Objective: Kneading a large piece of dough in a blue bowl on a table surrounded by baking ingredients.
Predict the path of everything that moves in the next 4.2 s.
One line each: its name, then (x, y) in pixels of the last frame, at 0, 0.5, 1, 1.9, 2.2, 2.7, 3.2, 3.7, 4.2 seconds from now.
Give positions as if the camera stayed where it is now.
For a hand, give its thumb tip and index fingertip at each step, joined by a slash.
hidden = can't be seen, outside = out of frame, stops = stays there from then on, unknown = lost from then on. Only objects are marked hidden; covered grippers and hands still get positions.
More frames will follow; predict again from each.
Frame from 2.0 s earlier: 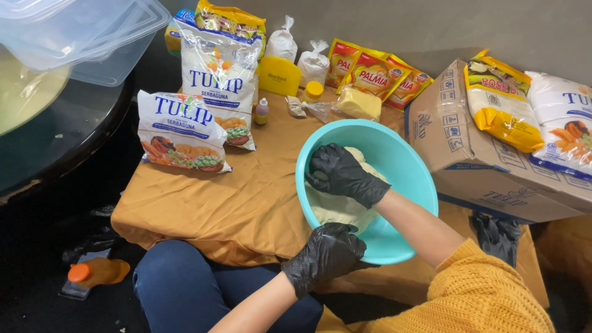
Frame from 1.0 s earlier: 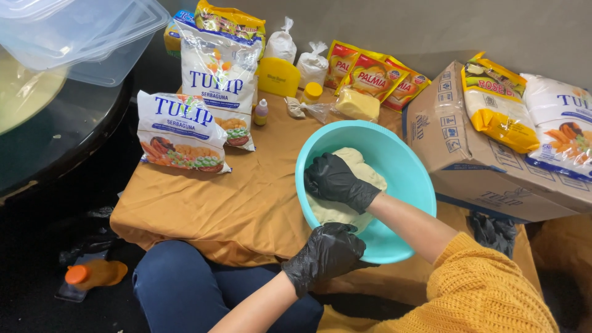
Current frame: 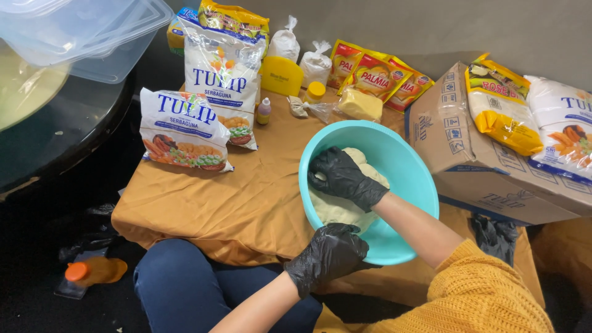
right hand: (310, 175)/(317, 177) (309, 173)/(320, 176) (312, 166)/(326, 174) (315, 167)/(318, 165) (316, 156)/(327, 163) (319, 153)/(332, 161) (320, 149)/(334, 157) stops

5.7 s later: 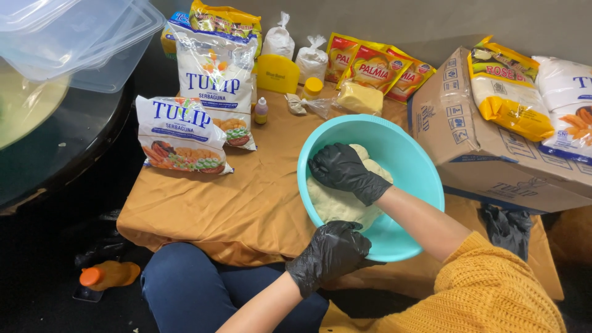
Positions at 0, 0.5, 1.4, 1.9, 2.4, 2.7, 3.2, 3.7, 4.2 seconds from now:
left hand: (372, 246)/(352, 255) (379, 252)/(353, 251) (387, 258)/(354, 253) (385, 261)/(356, 251) (385, 261)/(362, 240) (381, 258)/(364, 237) (376, 261)/(357, 240) (373, 266)/(357, 243) (372, 269)/(359, 242)
right hand: (311, 164)/(322, 167) (314, 166)/(325, 173) (313, 178)/(324, 181) (310, 195)/(312, 183) (337, 212)/(336, 199) (363, 209)/(360, 207) (341, 220)/(316, 180) (336, 200)/(318, 179) (336, 192)/(319, 178)

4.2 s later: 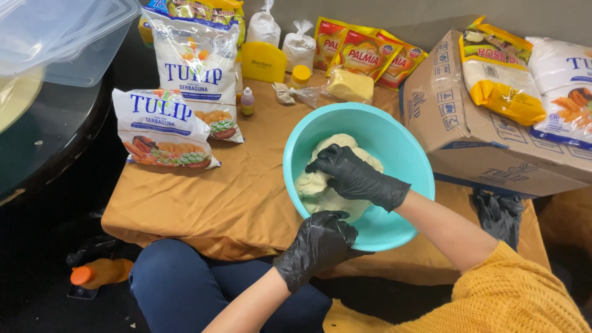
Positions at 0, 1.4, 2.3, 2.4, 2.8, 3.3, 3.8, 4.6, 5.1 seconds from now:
left hand: (364, 261)/(351, 235) (379, 254)/(346, 243) (379, 254)/(345, 244) (379, 254)/(344, 244) (378, 256)/(345, 243) stops
right hand: (327, 184)/(310, 171) (319, 176)/(311, 170) (324, 184)/(313, 170) (325, 182)/(312, 169) (324, 180)/(315, 170) (327, 175)/(319, 168) (325, 173)/(311, 169) (326, 175)/(311, 170) (322, 177)/(320, 173)

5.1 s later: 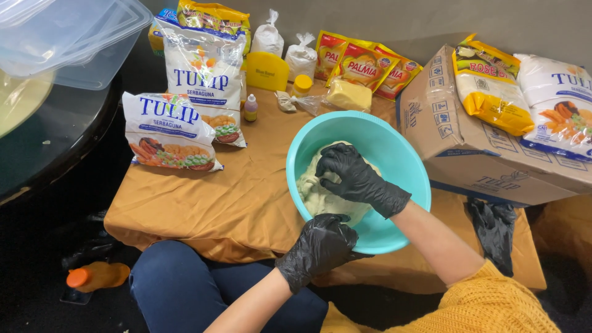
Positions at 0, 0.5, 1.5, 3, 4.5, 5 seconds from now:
right hand: (321, 180)/(319, 176) (320, 178)/(310, 170) (310, 190)/(303, 177) (311, 181)/(325, 180) (319, 182)/(316, 168) (315, 186)/(305, 164)

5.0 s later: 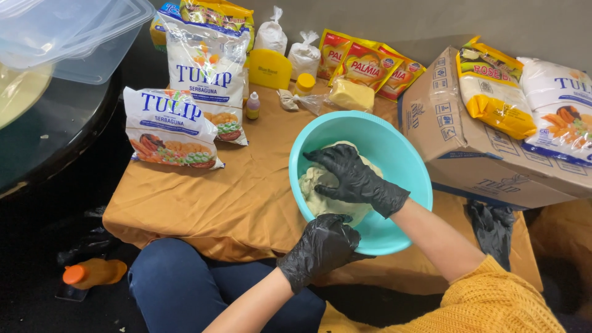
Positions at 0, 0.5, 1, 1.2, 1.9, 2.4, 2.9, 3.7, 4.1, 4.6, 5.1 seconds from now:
left hand: (377, 255)/(345, 244) (378, 254)/(344, 244) (374, 253)/(354, 231) (374, 256)/(354, 234) (370, 259)/(355, 239) (370, 248)/(352, 226) (369, 254)/(356, 234) (349, 199)/(358, 160) (362, 163)/(356, 139) (367, 145)/(344, 128) (362, 147)/(352, 126)
right hand: (318, 186)/(308, 163) (313, 182)/(311, 172) (313, 202)/(302, 174) (324, 207)/(312, 182) (328, 194)/(318, 171) (313, 194)/(303, 184) (343, 212)/(336, 180) (355, 205)/(351, 184) (352, 197)/(373, 176) (324, 190)/(338, 176) (320, 196)/(325, 191)

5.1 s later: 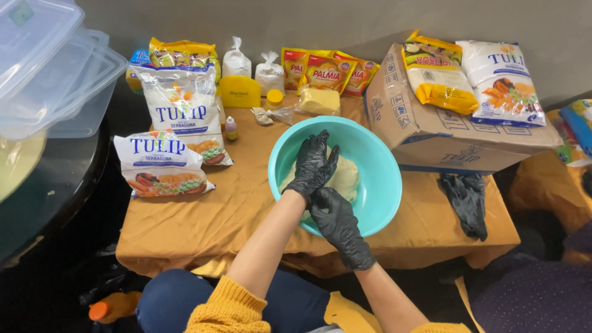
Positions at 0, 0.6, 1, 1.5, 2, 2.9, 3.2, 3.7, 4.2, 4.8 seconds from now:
pale dough: (322, 182) (324, 180) (324, 178) (325, 181) (322, 182) (323, 184) (318, 182) (323, 195) (318, 192) (319, 187)
left hand: (338, 146)/(326, 129) (345, 157)/(335, 140) (347, 155)/(325, 133) (336, 174)/(323, 144) (325, 161)/(323, 152) (329, 164)/(324, 149) (329, 157)/(324, 149) (331, 149)/(325, 155) (336, 142)/(332, 144) (325, 149)/(324, 149)
right hand: (307, 197)/(312, 192) (306, 204)/(309, 201) (307, 209)/(311, 207) (314, 203)/(316, 200) (312, 208)/(315, 199) (307, 212)/(306, 207) (316, 203)/(317, 194) (332, 162)/(338, 150) (348, 145)/(356, 132) (335, 168)/(342, 153)

